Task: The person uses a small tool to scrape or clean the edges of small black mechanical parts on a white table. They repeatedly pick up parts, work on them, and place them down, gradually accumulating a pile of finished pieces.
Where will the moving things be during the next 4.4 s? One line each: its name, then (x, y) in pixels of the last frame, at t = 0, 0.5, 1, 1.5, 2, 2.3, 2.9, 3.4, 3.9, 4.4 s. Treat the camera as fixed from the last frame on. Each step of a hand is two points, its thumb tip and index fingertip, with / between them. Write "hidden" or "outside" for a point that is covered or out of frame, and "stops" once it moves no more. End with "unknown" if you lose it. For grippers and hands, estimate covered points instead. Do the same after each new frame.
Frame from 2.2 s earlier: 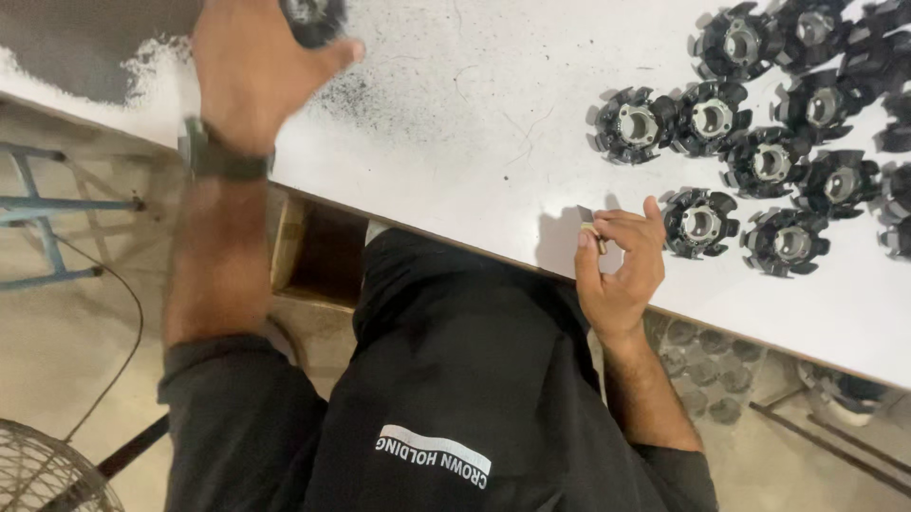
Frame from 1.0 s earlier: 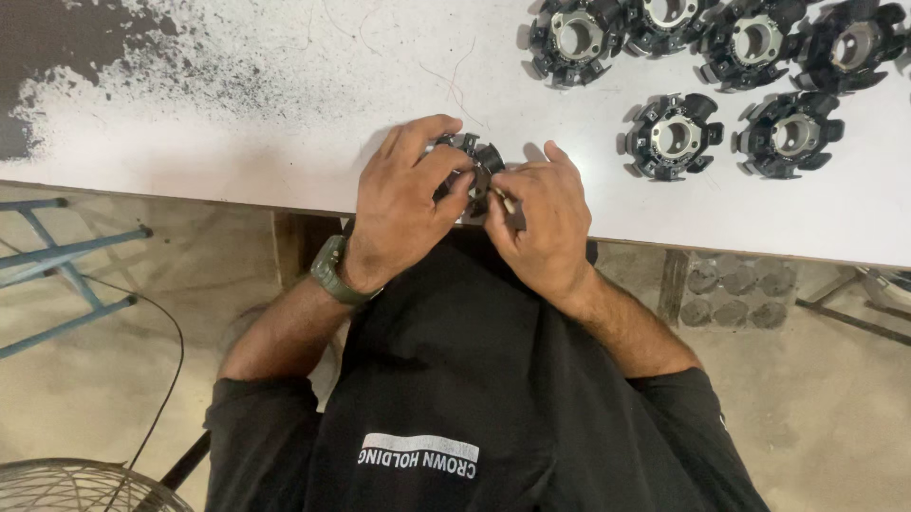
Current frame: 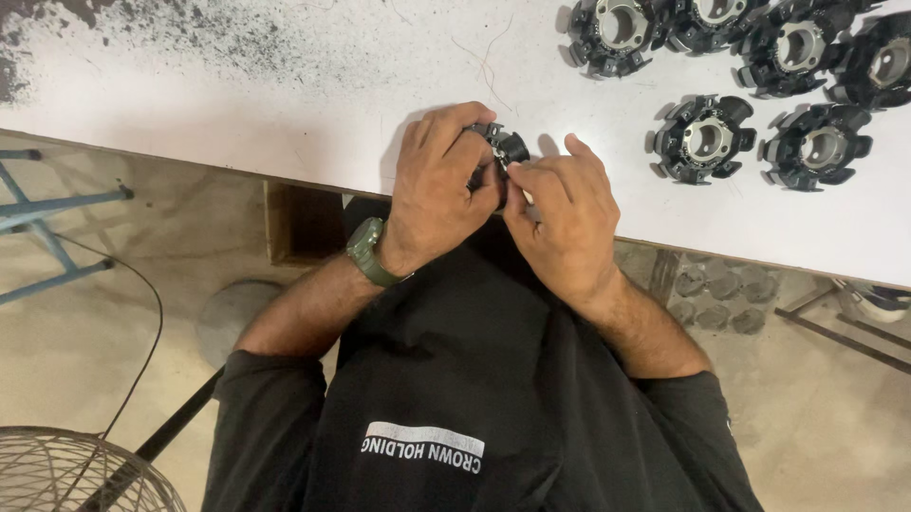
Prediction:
small blade with taped handle: (522, 191) (535, 188) (536, 180) (533, 176) (523, 195) (518, 195) (575, 153) stops
black stator with metal hub: (491, 162) (487, 164) (488, 163) (489, 170) (492, 176) (489, 176) (512, 147) (658, 20) outside (780, 221)
black stator with metal hub: (705, 139) (705, 139) (705, 139) (705, 139) (705, 139) (705, 139) (705, 139) (855, 152) outside outside
black stator with metal hub: (818, 146) (818, 146) (818, 146) (818, 146) (818, 146) (818, 146) (818, 146) (818, 146) outside outside
black stator with metal hub: (616, 27) (616, 27) (616, 27) (616, 27) (616, 27) (616, 27) (616, 27) (616, 27) (676, 7) (753, 218)
black stator with metal hub: (715, 9) (715, 9) (715, 9) (715, 9) (715, 9) (715, 9) (715, 9) (715, 9) (715, 9) (753, 219)
black stator with metal hub: (883, 65) (883, 65) (883, 65) (883, 65) (883, 65) (883, 65) (883, 65) (883, 65) (883, 65) (894, 205)
left hand: (487, 167)/(483, 159) (489, 159)/(479, 135) (489, 155)/(493, 132) (487, 163)/(495, 146) (478, 165)/(478, 155) (471, 170)/(471, 161) (543, 197)/(566, 85) (678, 76)/outside (707, 70)/outside (756, 254)/(880, 211)
right hand: (513, 180)/(517, 171) (523, 176)/(534, 168) (524, 172)/(536, 160) (523, 170)/(533, 159) (510, 188)/(519, 178) (508, 184)/(514, 177) (624, 187)/(671, 172) (752, 165)/(822, 158) (837, 119)/(907, 123) (882, 194)/outside

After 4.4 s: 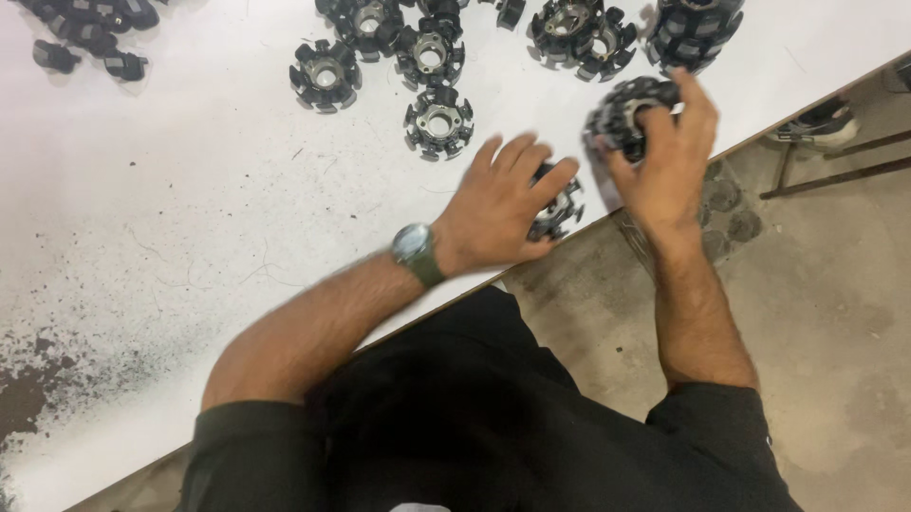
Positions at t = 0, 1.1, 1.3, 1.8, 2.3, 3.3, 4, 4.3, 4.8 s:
small blade with taped handle: (378, 270) (378, 270) (378, 270) (378, 270) (378, 270) (378, 270) (189, 432) outside (277, 285)
black stator with metal hub: (549, 202) outside outside outside outside outside hidden hidden hidden
black stator with metal hub: (642, 117) outside outside outside outside outside hidden hidden hidden
black stator with metal hub: (629, 124) outside outside outside outside outside hidden hidden hidden
black stator with metal hub: (544, 208) outside outside outside outside outside hidden hidden hidden
black stator with metal hub: (538, 212) (642, 0) (642, 0) (642, 0) (642, 0) (642, 0) hidden hidden hidden
black stator with metal hub: (438, 124) (391, 166) (322, 66) (325, 100) outside outside hidden hidden hidden
black stator with metal hub: (613, 132) outside outside outside outside outside hidden hidden hidden
black stator with metal hub: (326, 77) (326, 77) (326, 77) (337, 115) (594, 17) outside hidden hidden hidden
black stator with metal hub: (430, 57) (421, 53) (423, 40) (394, 18) (728, 25) outside hidden hidden hidden
black stator with metal hub: (367, 23) (367, 23) (367, 23) (397, 38) (713, 44) outside hidden hidden hidden
left hand: (549, 238)/(575, 160) (428, 181)/(399, 134) (385, 92)/(327, 31) (377, 143)/(322, 66) (608, 71)/outside outside (342, 300)/(335, 287) outside/(61, 509) (211, 280)/(206, 255)
right hand: (599, 133)/(637, 117) (426, 105)/(431, 62) (415, 85)/(422, 46) (394, 78)/(395, 31) (668, 73)/(715, 24) unknown

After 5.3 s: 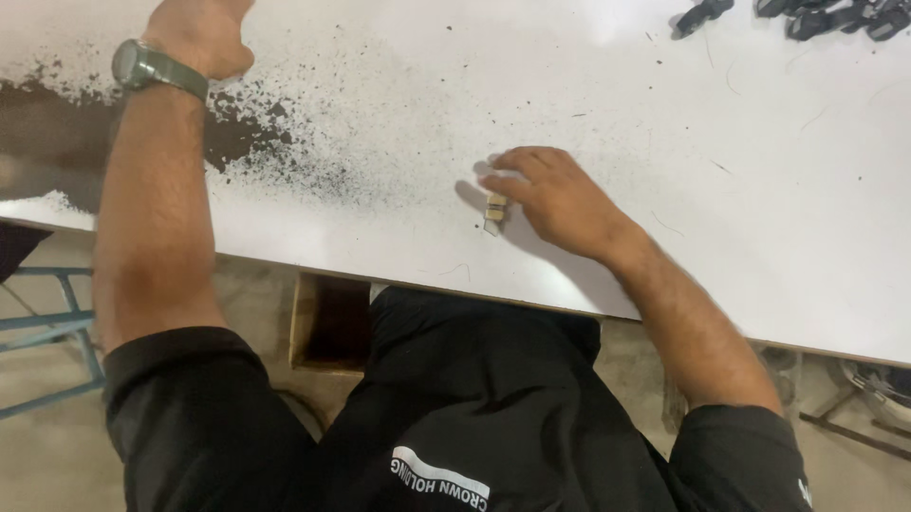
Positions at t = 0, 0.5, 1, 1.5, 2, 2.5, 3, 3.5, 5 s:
small blade with taped handle: (495, 212) (578, 230) (565, 246) (525, 261) (520, 308) (506, 297) (509, 306) hidden (539, 258)
small black part with metal tab: (392, 196) (508, 267) (514, 267) (507, 267) stops
right hand: (525, 198)/(492, 182) (579, 241)/(582, 228) (560, 280)/(560, 259) (502, 290)/(521, 269) (510, 301)/(518, 296) (506, 299)/(511, 297) (508, 303)/(512, 304) (507, 296)/(507, 299) (505, 300)/(524, 269)

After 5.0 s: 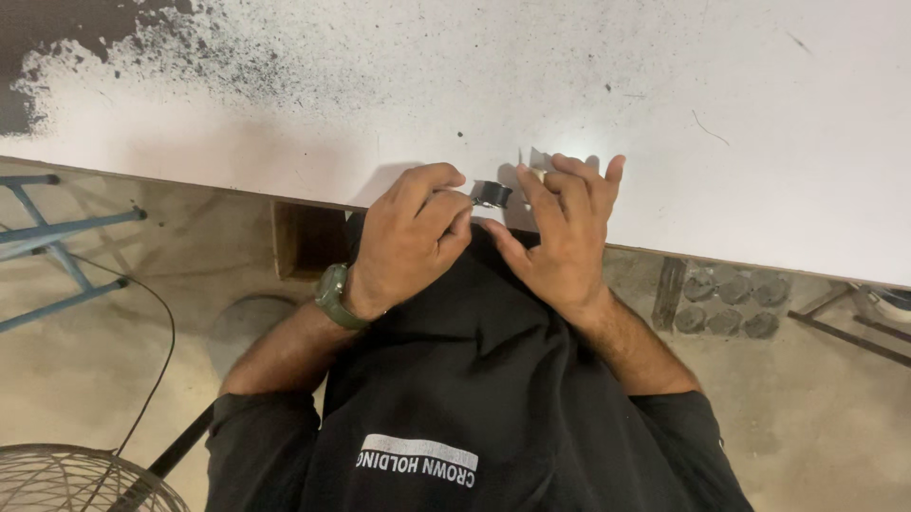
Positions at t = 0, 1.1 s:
small blade with taped handle: (538, 168) (517, 247)
right hand: (495, 221)/(519, 183) (506, 237)/(515, 233)

